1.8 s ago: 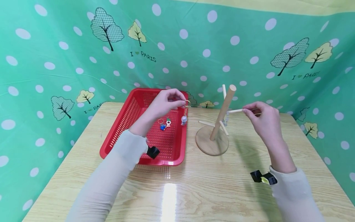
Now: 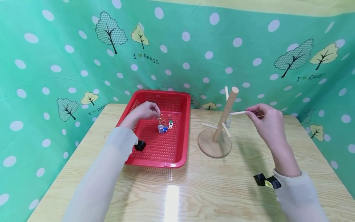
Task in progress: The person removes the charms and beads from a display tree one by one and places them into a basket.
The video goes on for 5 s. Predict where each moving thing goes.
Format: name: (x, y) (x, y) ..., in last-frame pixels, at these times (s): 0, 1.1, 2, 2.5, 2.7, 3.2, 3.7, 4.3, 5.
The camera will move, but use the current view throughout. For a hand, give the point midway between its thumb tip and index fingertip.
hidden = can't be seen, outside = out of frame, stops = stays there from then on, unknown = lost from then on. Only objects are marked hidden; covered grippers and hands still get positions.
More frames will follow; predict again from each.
pale beaded bracelet: (229, 121) (229, 121) (229, 121) (229, 121) (229, 121) (229, 121) (215, 122) (217, 123) (219, 126)
left hand: (156, 115) (154, 115) (177, 103) (193, 108) (200, 111) (213, 114) (215, 115) (218, 117) (220, 119)
right hand: (247, 111) (247, 111) (242, 116) (234, 122) (226, 122) (238, 103) (242, 97) stops

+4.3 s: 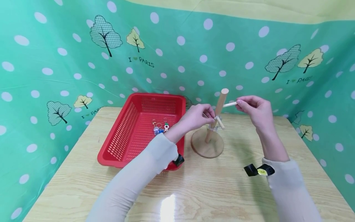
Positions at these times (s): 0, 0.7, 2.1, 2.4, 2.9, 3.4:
pale beaded bracelet: (214, 125) (216, 127) (208, 126) (192, 111) (168, 103) (157, 115)
left hand: (213, 119) (215, 121) (209, 117) (189, 101) (163, 94) (153, 108)

